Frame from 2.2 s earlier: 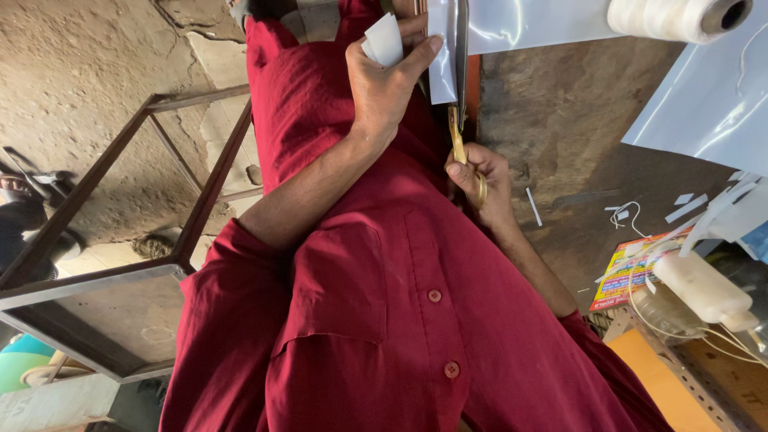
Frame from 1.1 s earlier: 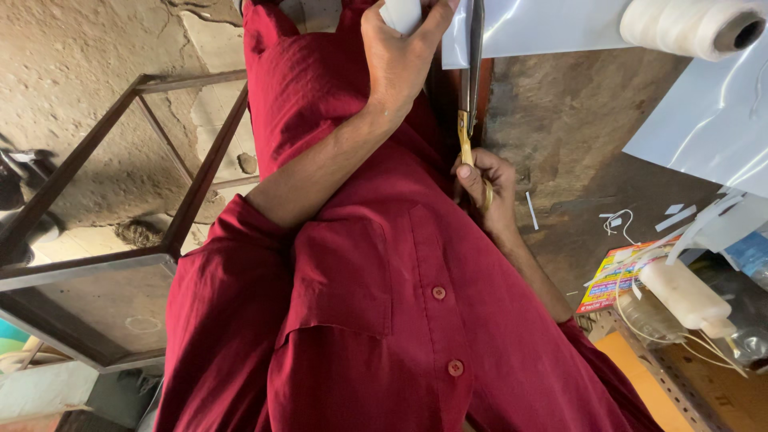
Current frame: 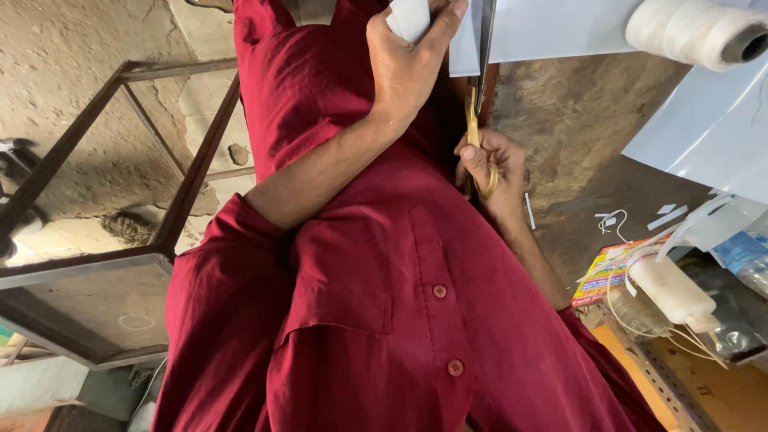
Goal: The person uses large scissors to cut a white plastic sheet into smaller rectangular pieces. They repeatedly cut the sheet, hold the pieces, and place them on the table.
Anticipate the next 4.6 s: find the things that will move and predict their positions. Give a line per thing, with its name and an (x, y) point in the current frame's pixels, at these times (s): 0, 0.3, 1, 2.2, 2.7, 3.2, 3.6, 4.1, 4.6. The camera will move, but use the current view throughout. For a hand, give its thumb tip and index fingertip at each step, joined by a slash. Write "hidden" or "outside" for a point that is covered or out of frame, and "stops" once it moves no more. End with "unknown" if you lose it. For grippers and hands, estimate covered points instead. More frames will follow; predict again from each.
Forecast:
large brass-handled scissors: (478, 86) (478, 87) (481, 66) outside (489, 16) (490, 56) (437, 213) (399, 202) (508, 86)
long white plastic sheet: (554, 26) (556, 26) outside outside stops
small white plastic strip: (464, 41) (467, 42) (472, 0) (430, 96) (437, 90) (440, 147) (526, 316) (476, 324) (422, 116)
bunch of white plastic rectangles: (408, 19) (409, 20) outside (554, 160) (516, 189) (580, 122) (715, 204) outside outside
left hand: (459, 4)/(457, 20) (458, 9)/(459, 12) outside (430, 42)/(460, 21) (415, 55)/(419, 5) (458, 61)/(462, 40) (587, 163)/(644, 123) (570, 161)/(598, 117) (440, 101)/(446, 101)
right hand: (465, 147)/(460, 154) (456, 143)/(459, 150) (459, 131)/(461, 140) (437, 117)/(452, 87) (447, 115)/(464, 94) (447, 175)/(461, 151) (481, 300)/(500, 285) (440, 319)/(454, 296) (471, 193)/(485, 191)

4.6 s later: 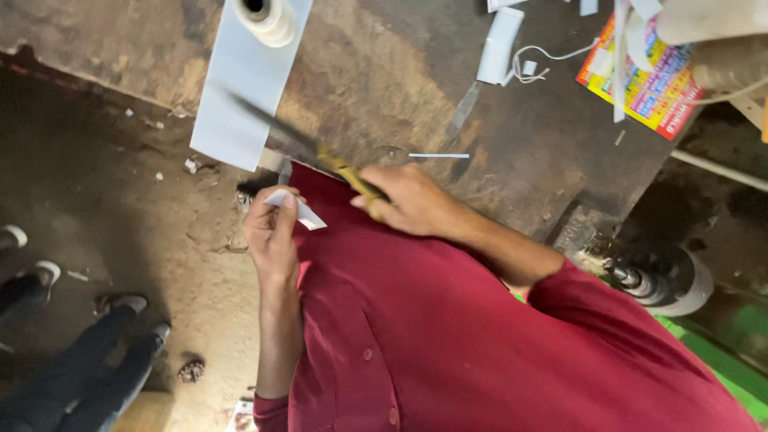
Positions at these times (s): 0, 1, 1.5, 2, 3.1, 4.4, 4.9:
large brass-handled scissors: (314, 149) (427, 157) stops
off-white plastic bottle: (713, 18) (713, 18) (713, 18) (713, 18) (714, 13) outside outside
small white plastic strip: (299, 209) (468, 58) (483, 37) (463, 21) hidden outside (296, 177)
bunch of white plastic rectangles: (499, 38) (499, 38) (499, 38) outside (501, 4) stops
left hand: (293, 197)/(297, 193) (467, 143)/(468, 132) (467, 126)/(471, 116) (455, 115)/(459, 105) (449, 145)/(452, 134) outside (287, 173)/(278, 160)
right hand: (358, 206)/(371, 193) (597, 50)/(620, 28) (635, 40)/(644, 32) (520, 27)/outside (705, 20)/outside outside (274, 44)/outside

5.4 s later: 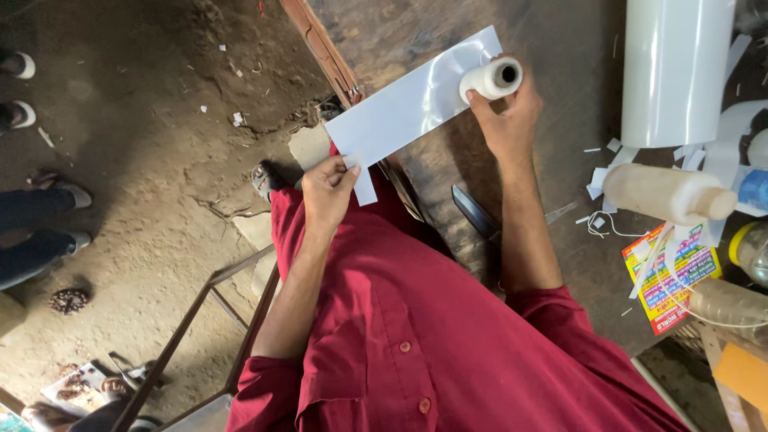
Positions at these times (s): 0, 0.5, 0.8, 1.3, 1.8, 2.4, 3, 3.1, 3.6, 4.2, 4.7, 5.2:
large brass-handled scissors: (490, 230) (490, 230) (497, 238) (501, 243) (422, 229) (388, 206) (396, 209) (396, 209) (395, 210) (379, 204) (387, 203) (380, 200)
long white plastic sheet: (415, 98) (410, 98) (406, 107) (416, 116) (416, 131) (410, 144) (412, 148) stops
white thread spool: (491, 80) (491, 97) stops
small white plastic strip: (361, 180) (356, 171) (357, 161) (361, 159) (372, 168) (375, 180) (377, 185) (378, 185) (380, 173) stops
left hand: (358, 167)/(356, 158) (350, 163)/(340, 148) (353, 157)/(344, 153) (355, 154)/(348, 152) (366, 163)/(360, 164) (366, 170)/(362, 173) (368, 172)/(362, 176) (368, 172)/(362, 180) (364, 159)/(365, 171) (358, 160)/(363, 177) (360, 160)/(361, 185) (362, 163)/(365, 186)
right hand: (471, 92)/(496, 61) (496, 160)/(528, 125) (518, 271)/(523, 243) (519, 279)/(524, 258) (466, 262)/(451, 268) (419, 242)/(420, 252) (411, 252)/(422, 254) (411, 251)/(422, 254) (416, 249)/(426, 255) (413, 237)/(419, 246) (410, 242)/(423, 246) (404, 236)/(418, 242)

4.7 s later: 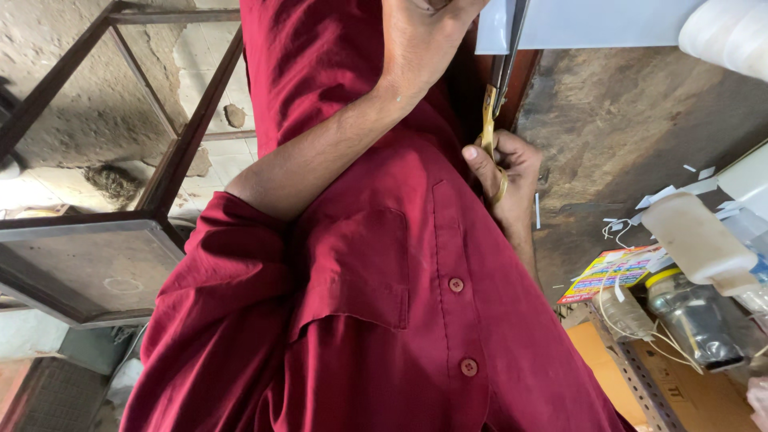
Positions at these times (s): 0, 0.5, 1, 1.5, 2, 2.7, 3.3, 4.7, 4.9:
large brass-handled scissors: (494, 89) (496, 82) (519, 82) (553, 60) (546, 65) (530, 81) (508, 131) (490, 84) (491, 82)
long white plastic sheet: (598, 23) (593, 27) outside outside outside outside outside outside outside
small white plastic strip: (492, 26) (491, 33) (481, 28) (453, 35) (469, 29) (507, 10) (496, 7) outside outside
bunch of white plastic rectangles: hidden hidden hidden (447, 0) outside outside outside outside outside
left hand: outside/(455, 25) outside/(461, 30) outside (473, 6)/outside outside outside outside outside outside
right hand: (467, 147)/(475, 157) (467, 138)/(476, 152) (487, 141)/(490, 152) (520, 121)/(511, 140) (511, 124)/(506, 145) (500, 134)/(497, 153) (533, 199)/(493, 187) (463, 146)/(469, 158) (478, 141)/(471, 155)

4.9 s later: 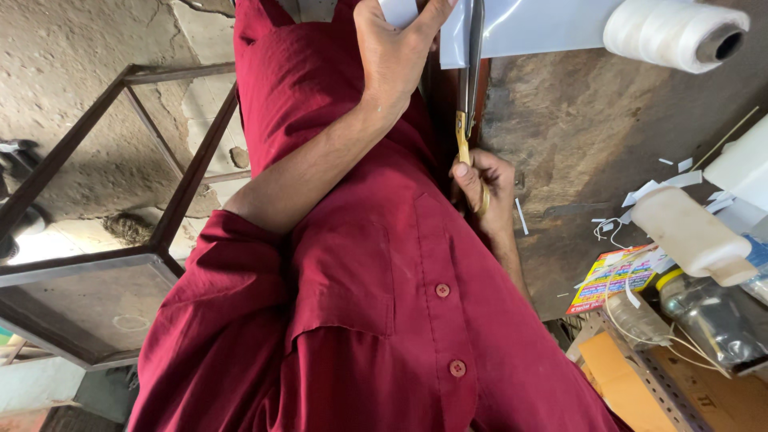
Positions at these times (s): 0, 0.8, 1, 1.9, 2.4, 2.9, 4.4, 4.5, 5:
large brass-handled scissors: (464, 110) (471, 95) (471, 95) (526, 46) (523, 65) (515, 82) (469, 120) (467, 112) (465, 102)
long white plastic sheet: (542, 24) (549, 16) (544, 17) outside outside outside (551, 10) (548, 13) (542, 15)
small white plastic strip: (454, 34) (453, 39) (453, 39) (461, 104) (477, 117) (450, 65) (455, 48) stops
bunch of white plastic rectangles: (398, 12) (397, 17) (398, 18) (417, 68) (410, 76) (403, 25) (394, 13) stops
left hand: outside/(443, 18) outside/(444, 25) (449, 0)/(447, 20) (462, 83)/(462, 65) (434, 48)/(450, 53) (452, 41)/(452, 31) (453, 19)/outside stops
right hand: (458, 163)/(455, 177) (446, 153)/(460, 165) (446, 150)/(460, 166) (448, 123)/(474, 78) (463, 128)/(476, 109) (487, 137)/(485, 148) (489, 187)/(458, 186) (484, 179)/(454, 179) (467, 161)/(451, 167)

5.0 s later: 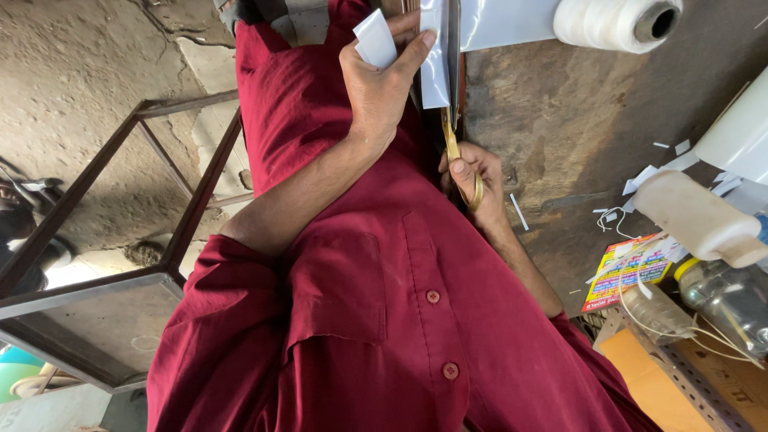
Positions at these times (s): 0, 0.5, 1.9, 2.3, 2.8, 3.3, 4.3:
large brass-handled scissors: (450, 108) (451, 110) (452, 98) (452, 98) (456, 94) (485, 77) (498, 35)
long white plastic sheet: (510, 20) (509, 25) (499, 30) (501, 29) (502, 31) outside outside
small white plastic strip: (434, 61) (433, 64) (431, 48) (433, 49) (434, 52) (429, 58) (422, 117)
bunch of white plastic rectangles: (374, 38) (374, 41) (376, 31) (378, 33) (379, 37) (364, 28) (391, 76)
left hand: (428, 37)/(421, 14) (427, 38)/(421, 18) (418, 8)/(416, 34) (420, 10)/(420, 37) (422, 13)/(421, 39) (426, 27)/(416, 15) (408, 62)/(438, 63)
right hand: (456, 164)/(445, 171) (458, 166)/(444, 172) (456, 154)/(447, 160) (441, 155)/(445, 163) (440, 146)/(446, 156) (454, 141)/(461, 135) (430, 109)/(457, 82)

